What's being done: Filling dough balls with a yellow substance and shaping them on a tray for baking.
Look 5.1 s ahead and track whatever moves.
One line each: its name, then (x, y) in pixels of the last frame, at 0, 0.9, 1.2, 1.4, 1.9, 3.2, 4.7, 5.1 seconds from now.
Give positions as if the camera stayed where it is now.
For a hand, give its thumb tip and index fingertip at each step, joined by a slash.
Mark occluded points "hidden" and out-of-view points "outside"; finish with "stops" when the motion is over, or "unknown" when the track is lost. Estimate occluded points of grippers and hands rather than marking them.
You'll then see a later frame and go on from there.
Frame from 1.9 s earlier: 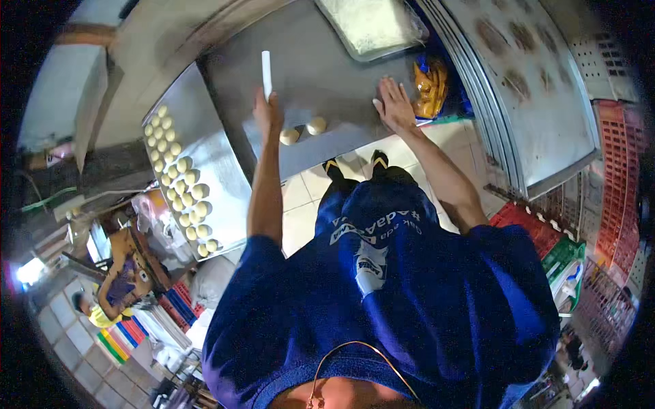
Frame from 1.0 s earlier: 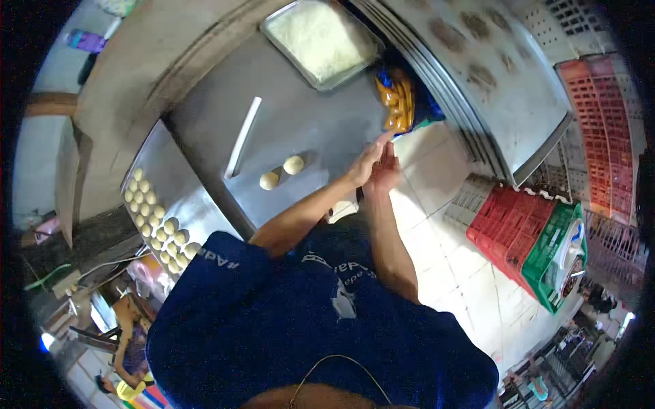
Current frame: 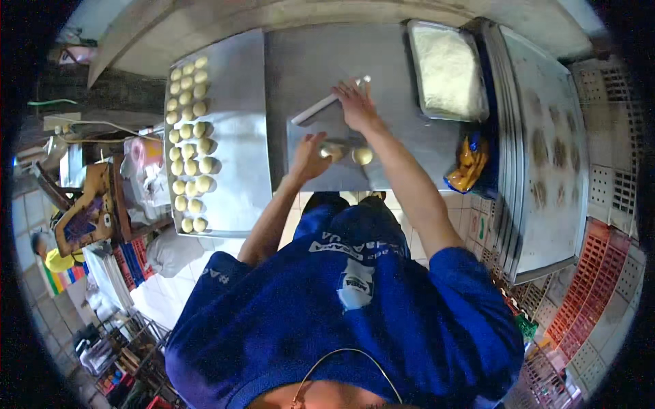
white rolling pin: (330, 100) (346, 161) (341, 129) (346, 149) (353, 179) (387, 126) (357, 127) (341, 64)
pale dough piece: (332, 152) (280, 58) stops
pale dough piece: hidden hidden hidden hidden hidden hidden (325, 137) (328, 87)
pale dough piece: hidden hidden hidden hidden hidden hidden (360, 139) (357, 109)
left hand: (329, 152)/(325, 135) (323, 170)/(319, 150) (320, 105)/(302, 87) (333, 148)/(318, 125) (313, 170)/(313, 158) (285, 77)/(283, 69) (315, 139)/(308, 124) (332, 95)/(332, 89)
right hand: (347, 102)/(334, 89) (364, 167)/(368, 151) (350, 107)/(369, 83) (356, 147)/(373, 122) (385, 166)/(384, 159) (379, 152)/(385, 152) (381, 141)/(381, 136) (364, 101)/(367, 96)

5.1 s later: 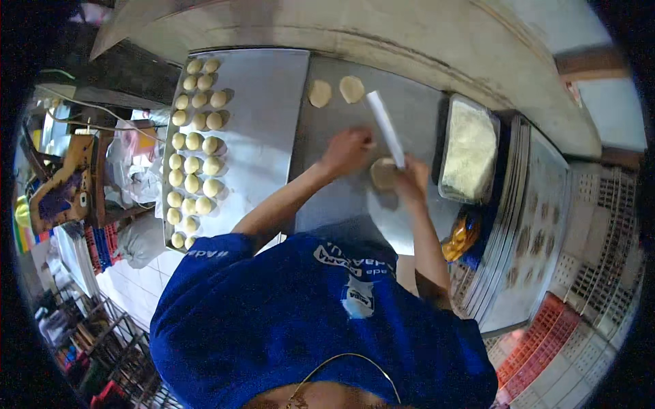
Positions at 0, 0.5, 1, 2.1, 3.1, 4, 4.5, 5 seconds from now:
white rolling pin: (387, 130) (394, 119) (409, 193) (366, 210) (338, 128) (392, 197) (361, 219) (354, 182)
pale dough piece: (363, 143) (379, 89) stops
pale dough piece: (384, 174) (407, 105) stops
pale dough piece: hidden hidden (380, 189) (350, 123) stops
left hand: (365, 153)/(366, 146) (234, 98)/(217, 89) (364, 198)/(369, 187) (352, 212)/(345, 188) (278, 130)/(269, 115) (376, 218)/(369, 185) (342, 225)/(333, 202) (336, 154)/(319, 135)
right hand: (393, 169)/(396, 163) (400, 149)/(403, 133) (400, 221)/(406, 214) (374, 215)/(388, 195) (355, 147)/(358, 142) (404, 225)/(413, 216) (375, 226)/(377, 212) (367, 150)/(382, 130)

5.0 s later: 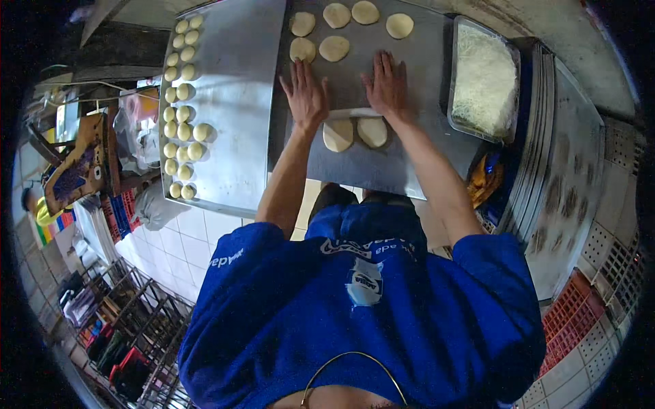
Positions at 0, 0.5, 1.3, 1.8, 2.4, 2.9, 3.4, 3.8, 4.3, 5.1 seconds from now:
white rolling pin: (350, 112) (361, 156) (411, 62) (409, 113) (402, 140) (369, 119) (371, 165) (379, 114) (330, 95) (410, 139)
pale dough piece: hidden hidden hidden hidden hidden (357, 136) (357, 136) (354, 146) (297, 91) (297, 91)
pale dough piece: hidden hidden hidden hidden (389, 145) (389, 145) (389, 145) (383, 146) (338, 84) (338, 84)
left hand: (326, 83)/(307, 65) (327, 156)/(320, 135) (326, 81)/(324, 59) (214, 118)/(203, 120) (392, 163)/(384, 119) (351, 91)/(336, 67) (343, 162)/(343, 139) (345, 149)/(348, 140) (257, 72)/(249, 60) (274, 50)/(268, 36)
right hand: (362, 77)/(378, 55) (393, 158)/(389, 145) (422, 93)/(425, 80) (411, 141)/(415, 131) (417, 171)/(426, 160) (388, 98)/(410, 81) (400, 172)/(403, 162) (391, 148)/(396, 146) (357, 111)/(352, 103) (396, 158)/(404, 158)

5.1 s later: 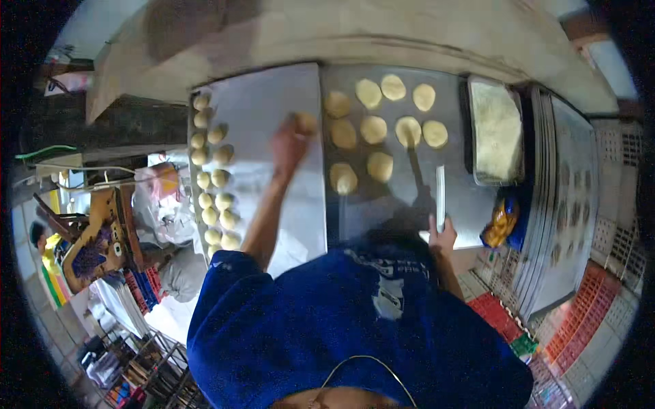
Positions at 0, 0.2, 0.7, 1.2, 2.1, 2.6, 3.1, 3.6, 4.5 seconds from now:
white rolling pin: (440, 199) (447, 186) (407, 222) (406, 217) (454, 148) (436, 179) (448, 197) (426, 233) (413, 238)
pale dough piece: hidden hidden (408, 220) (408, 220) (414, 173) stops
pale dough piece: (304, 125) (423, 219) (438, 229) (438, 229) (450, 180) (439, 169) stops
left hand: (308, 131)/(299, 117) (410, 221)/(419, 202) (390, 222)/(379, 200) (394, 213)/(382, 192) (412, 194)/(419, 179) (234, 127)/(219, 132) (349, 175)/(341, 158) (409, 236)/(407, 213) (396, 240)/(394, 222)
right hand: (432, 219)/(437, 217) (445, 219)/(453, 208) (420, 223)/(430, 204) (416, 212)/(430, 193) (451, 183)/(453, 175) (437, 205)/(439, 199) (439, 221)/(442, 222) (440, 239)/(445, 226) (437, 230)/(436, 219)

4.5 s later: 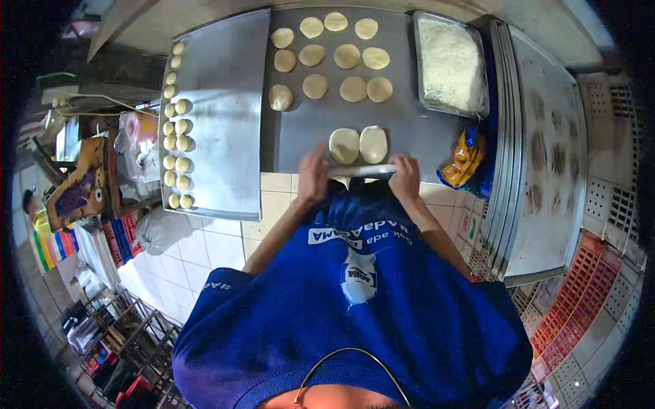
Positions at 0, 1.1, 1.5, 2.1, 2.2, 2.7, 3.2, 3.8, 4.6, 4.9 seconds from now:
white rolling pin: (360, 170) (342, 129) (407, 164) (405, 139) (391, 157) (383, 133) (388, 160) (375, 69) (400, 68) (412, 129)
pale dough piece: hidden hidden hidden hidden (366, 148) (366, 148) (366, 148) (350, 128) (360, 135) (360, 135)
pale dough piece: hidden hidden hidden (400, 151) (400, 151) (400, 151) (400, 151) (388, 99) (391, 37) (391, 37)
left hand: (338, 166)/(335, 145) (195, 110)/(183, 111) (201, 92)/(191, 98) (392, 149)/(373, 117) (378, 160)/(363, 132) (372, 113)/(358, 87) (345, 149)/(344, 134) (354, 146)/(361, 134) (319, 130)/(325, 117) (357, 134)/(366, 118)
right hand: (390, 167)/(389, 155) (366, 152)/(367, 147) (401, 189)/(405, 186) (421, 166)/(426, 156) (414, 169)/(415, 157) (392, 117)/(407, 96) (414, 159)/(415, 152) (401, 106)/(401, 97) (409, 102)/(416, 98) (407, 167)/(417, 158)

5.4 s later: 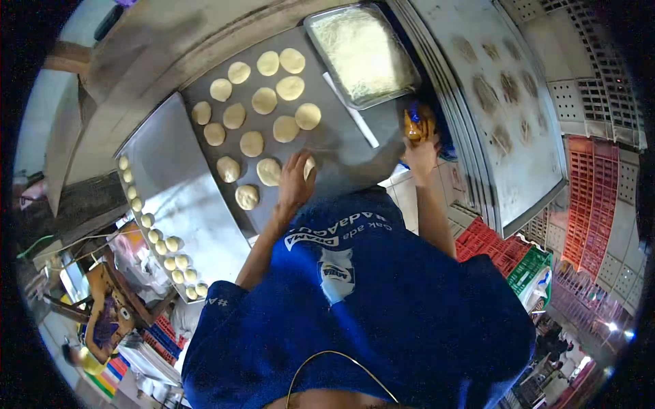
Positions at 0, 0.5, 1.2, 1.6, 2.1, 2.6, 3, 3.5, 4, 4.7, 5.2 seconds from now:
orange and blue filling bag: (418, 124) (426, 149) (322, 124) (355, 160) (309, 146) (297, 160) (267, 144) (233, 123) (229, 111) (232, 123) (229, 126)
left hand: (314, 169)/(310, 151) (407, 172)/(408, 147) (327, 141)/(318, 119) (334, 182)/(344, 157) (332, 189)/(314, 148) (308, 190)/(299, 165) (296, 169)/(287, 150) (251, 131)/(263, 134) (247, 107)/(258, 111) (245, 124)/(254, 127) (238, 124)/(251, 131)
right hand: (412, 142)/(426, 138) (417, 180)/(435, 163) (398, 169)/(398, 149) (370, 174)/(341, 139) (323, 187)/(308, 149) (343, 195)/(313, 132) (287, 182)/(255, 148) (248, 118)/(240, 113) (225, 111)/(223, 113) (230, 113)/(229, 116) (228, 116)/(225, 120)

